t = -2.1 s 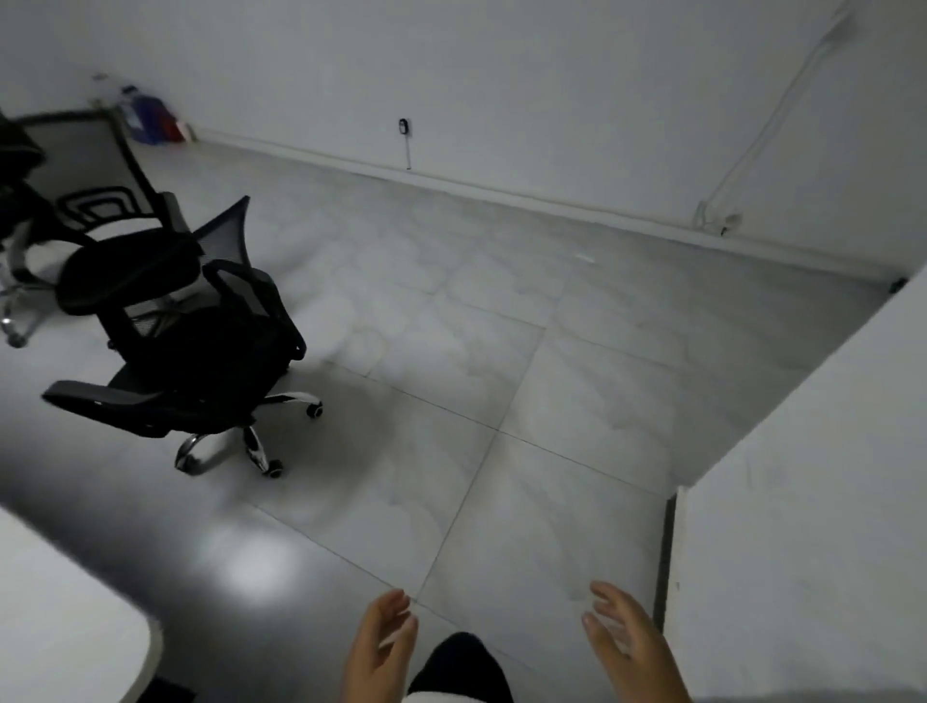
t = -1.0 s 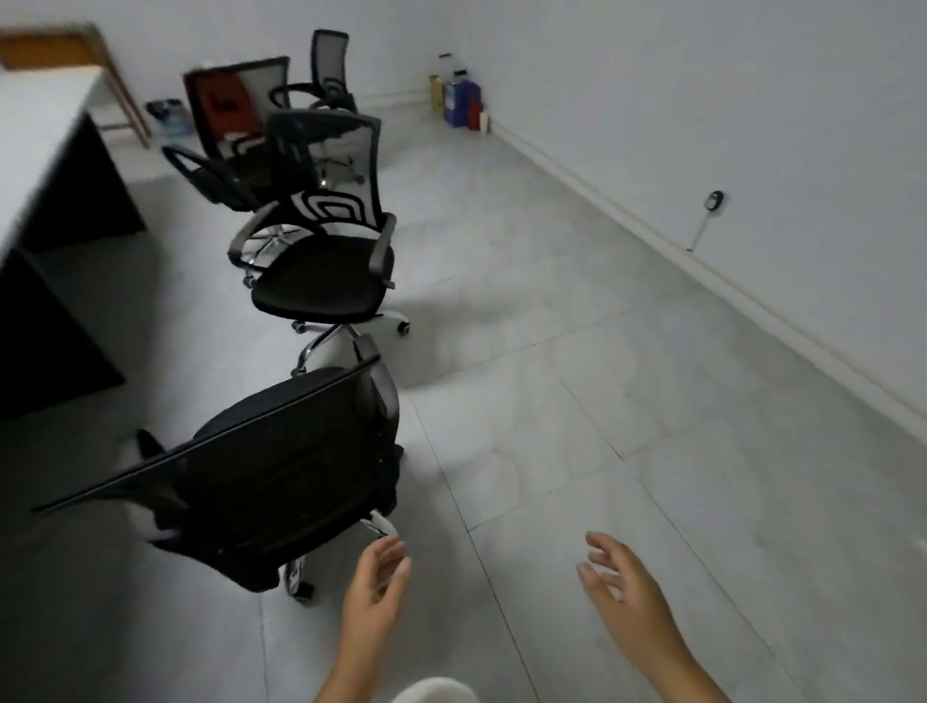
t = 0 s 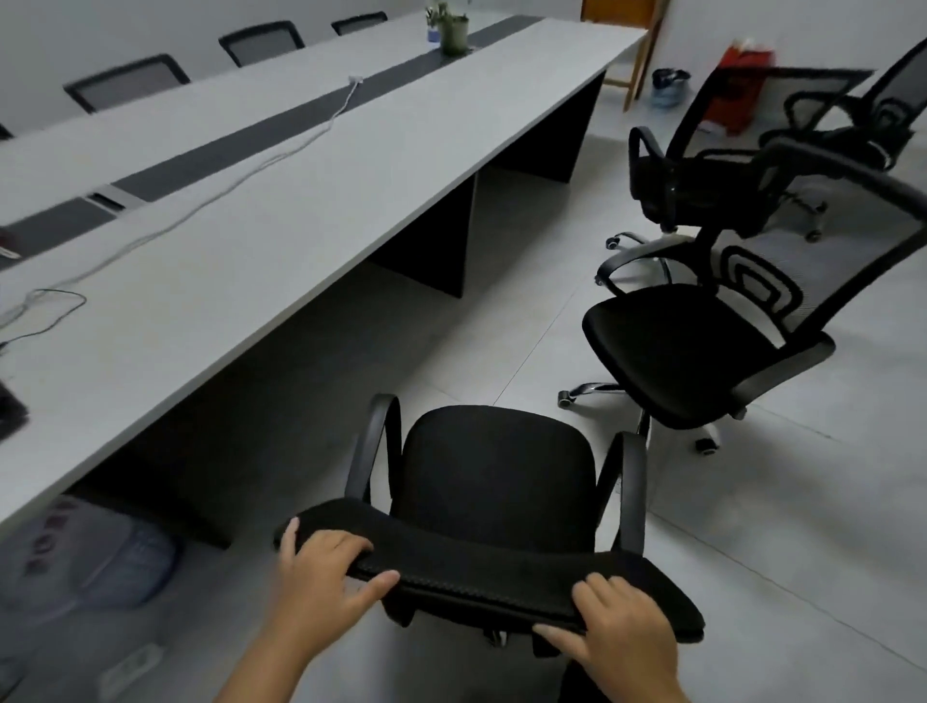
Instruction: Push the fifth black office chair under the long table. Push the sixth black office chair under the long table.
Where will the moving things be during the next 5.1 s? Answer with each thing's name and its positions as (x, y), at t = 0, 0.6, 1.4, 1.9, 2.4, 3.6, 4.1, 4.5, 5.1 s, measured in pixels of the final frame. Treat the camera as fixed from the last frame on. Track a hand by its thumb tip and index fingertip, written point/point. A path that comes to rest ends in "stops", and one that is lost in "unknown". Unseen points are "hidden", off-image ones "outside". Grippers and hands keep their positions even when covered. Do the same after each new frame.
black mesh office chair: (492, 522) (493, 514) (430, 488) (351, 470) (298, 463) (289, 454) (309, 395) stops
left hand: (397, 556)/(374, 577) (576, 599)/(536, 626) (475, 533)/(446, 573) (283, 478)/(259, 519) (157, 434)/(131, 463) (205, 329)/(213, 349) (406, 360)/(414, 339) (620, 415)/(633, 404) (839, 354)/(849, 343)
right hand: (537, 602)/(581, 618) (661, 505)/(676, 477) (553, 449)/(563, 424) (382, 402)/(415, 390) (269, 370)/(311, 363) (258, 311)/(278, 301) (465, 380)/(492, 375) (708, 507)/(744, 501) outside

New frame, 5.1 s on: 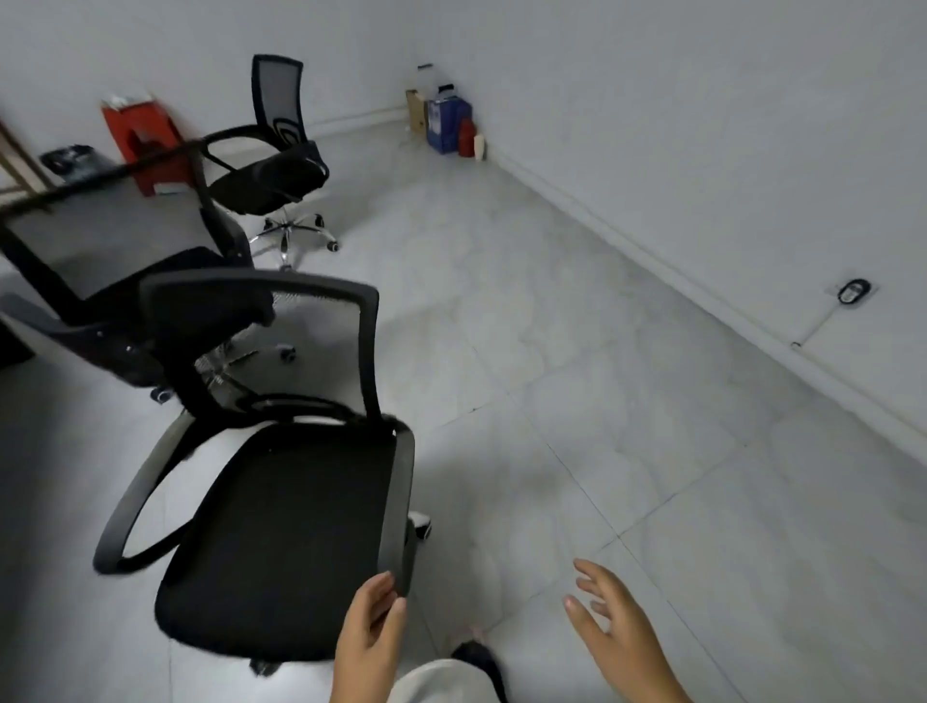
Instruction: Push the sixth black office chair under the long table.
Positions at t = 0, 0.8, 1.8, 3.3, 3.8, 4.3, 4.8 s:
black mesh office chair: (282, 500) (282, 500) (282, 500) (254, 539) (157, 632) (32, 699) outside
left hand: (404, 604)/(400, 577) (459, 321)/(452, 306) (348, 260)/(336, 249) (254, 335)/(287, 375) (134, 472)/(158, 510) outside outside
right hand: (541, 606)/(572, 557) (561, 262)/(563, 231) (350, 193)/(337, 177) (214, 323)/(210, 335) (76, 422)/(85, 418) outside outside

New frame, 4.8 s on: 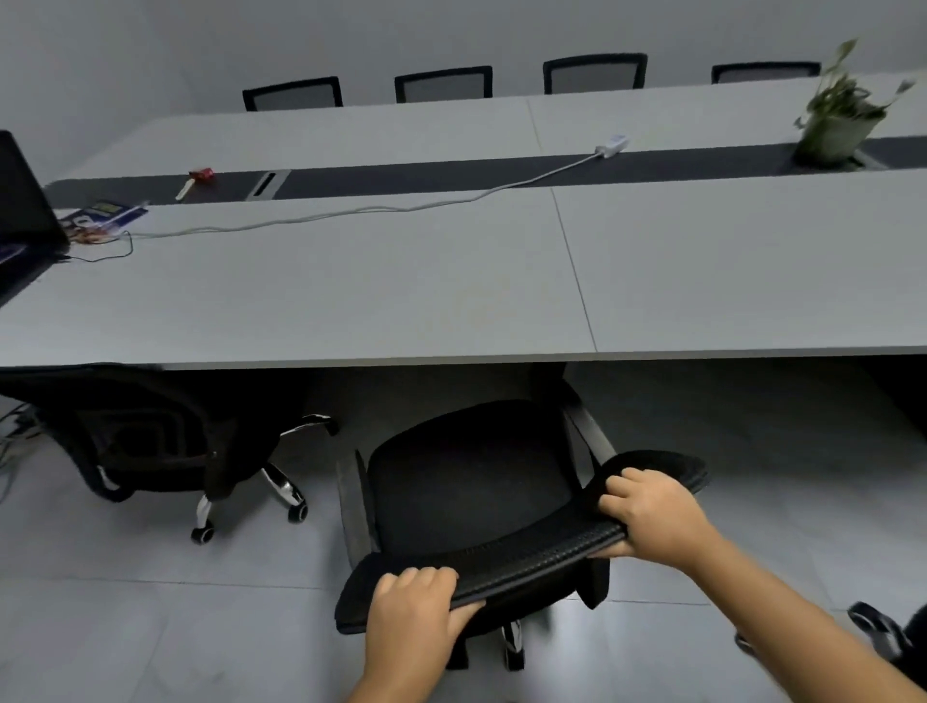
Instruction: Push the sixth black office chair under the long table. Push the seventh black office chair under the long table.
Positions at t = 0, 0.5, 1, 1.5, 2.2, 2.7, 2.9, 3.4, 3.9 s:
black mesh office chair: (485, 515) (488, 490) (465, 452) (449, 430) (462, 434) stops
left hand: (478, 600)/(451, 605) (492, 516)/(454, 540) (424, 454)/(389, 450) (386, 366)/(357, 358) (429, 373)/(435, 370) (630, 698)/outside outside outside unknown
right hand: (576, 532)/(613, 521) (572, 468)/(616, 460) (502, 420)/(545, 418) (458, 362)/(493, 363) (493, 377)/(511, 375) outside unknown

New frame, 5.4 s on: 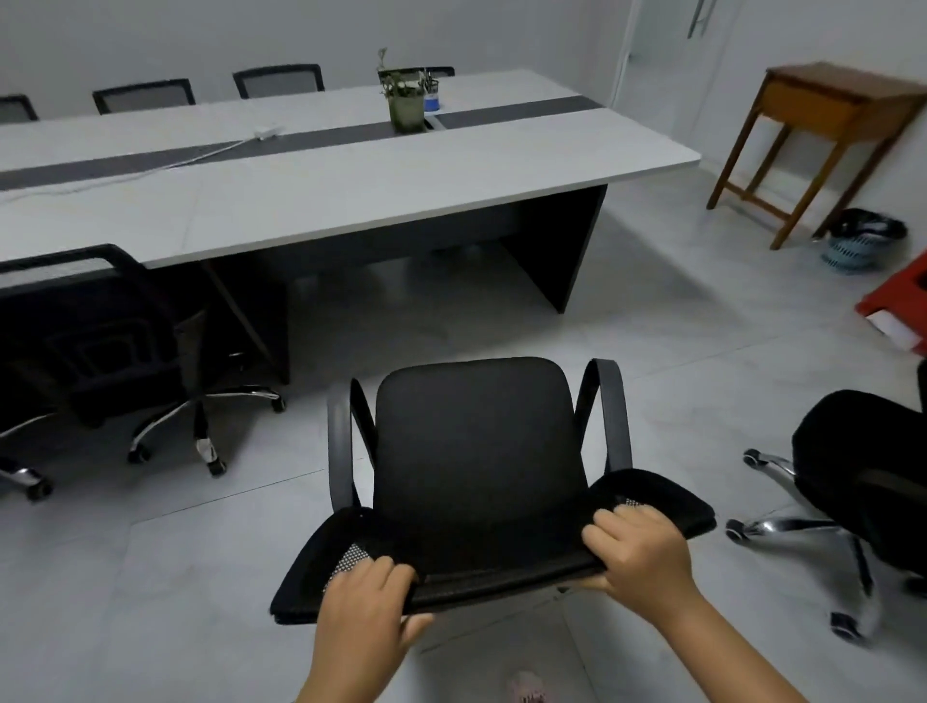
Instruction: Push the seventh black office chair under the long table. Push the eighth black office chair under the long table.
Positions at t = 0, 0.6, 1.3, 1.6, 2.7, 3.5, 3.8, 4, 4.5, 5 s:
black mesh office chair: (481, 486) (448, 418) (383, 360) (367, 329) (307, 299) (353, 274) stops
left hand: (429, 641)/(407, 590) (442, 357)/(403, 392) (317, 251)/(292, 278) (296, 256)/(273, 265) (243, 195)/(234, 215) (369, 337)/(373, 324) (482, 408)/(494, 400) (555, 448)/(574, 444) (915, 554)/outside outside
right hand: (546, 551)/(602, 545) (510, 339)/(550, 339) (376, 250)/(417, 258) (346, 229)/(382, 231) (287, 188)/(320, 192) (366, 349)/(401, 360) (473, 475)/(498, 487) (561, 536)/(604, 566) outside outside

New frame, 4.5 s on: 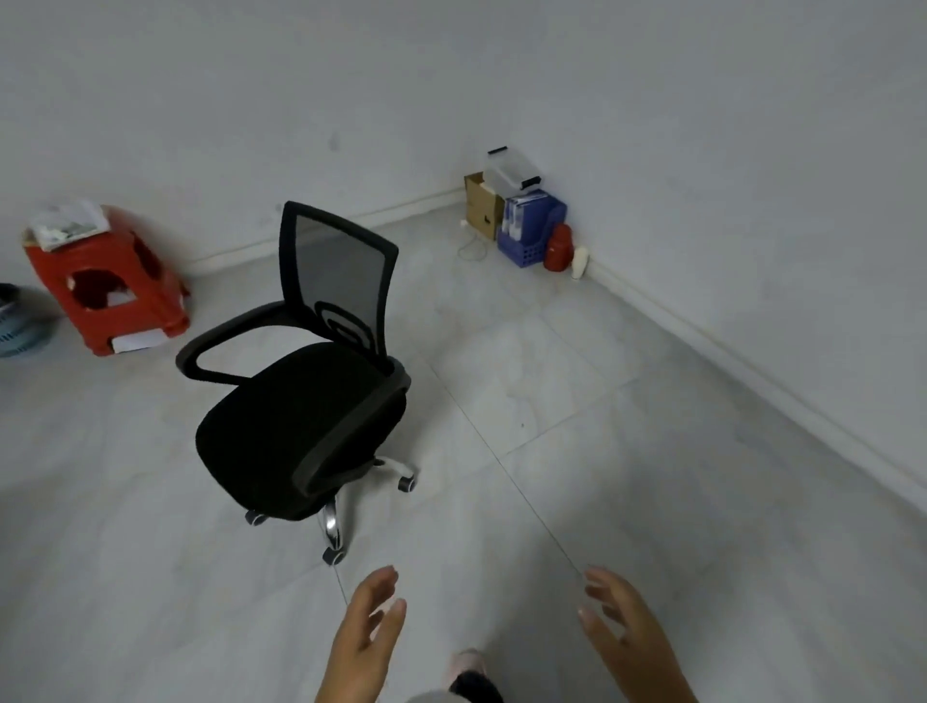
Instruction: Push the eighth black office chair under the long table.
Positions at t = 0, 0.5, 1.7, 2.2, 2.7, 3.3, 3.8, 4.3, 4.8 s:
black mesh office chair: (304, 406) (304, 406) (300, 395) (318, 404) (312, 412) (249, 457) (170, 533) outside outside
left hand: (404, 603)/(407, 576) (458, 377)/(462, 358) (342, 206)/(329, 189) (338, 214)/(362, 246) (339, 226)/(360, 254) (260, 263)/(289, 294) (151, 340)/(187, 377) outside/(16, 509) outside
right hand: (585, 619)/(586, 560) (562, 366)/(576, 352) (372, 167)/(355, 178) (329, 234)/(312, 229) (321, 235)/(307, 231) (229, 245)/(227, 261) (137, 328)/(134, 326) outside outside

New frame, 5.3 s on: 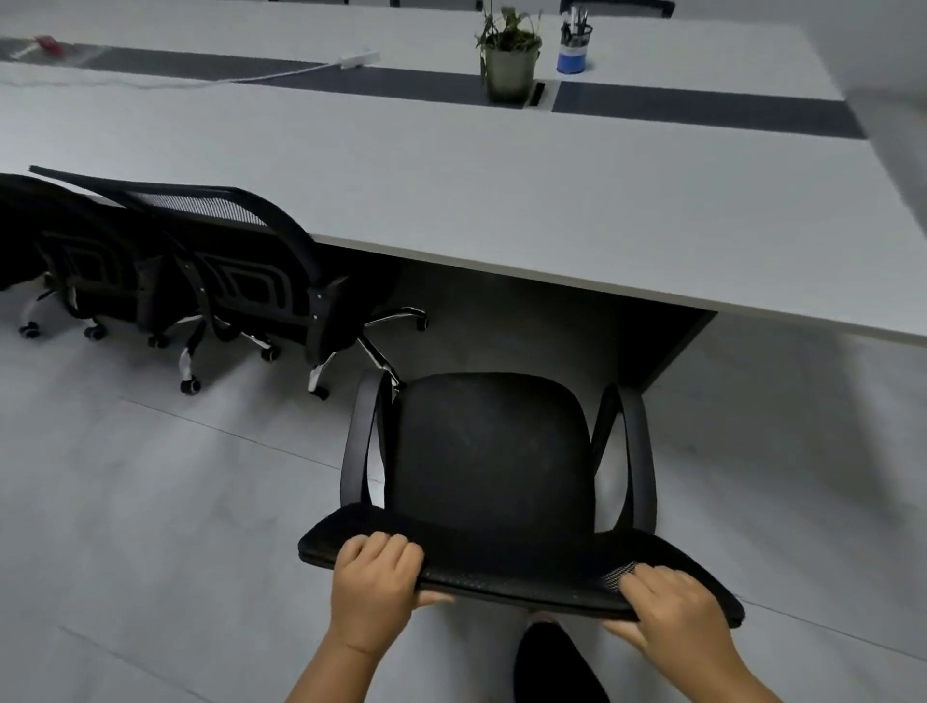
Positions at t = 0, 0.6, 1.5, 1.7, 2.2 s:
black mesh office chair: (495, 500) (501, 350) (568, 278) (576, 270) (576, 274)
left hand: (462, 571)/(406, 562) (455, 384)/(424, 383) (541, 261)/(513, 258) (548, 255)/(521, 259) (546, 252)/(519, 257)
right hand: (591, 589)/(624, 597) (558, 413)/(594, 420) (620, 302)/(650, 294) (627, 281)/(659, 295) (618, 297)/(651, 301)

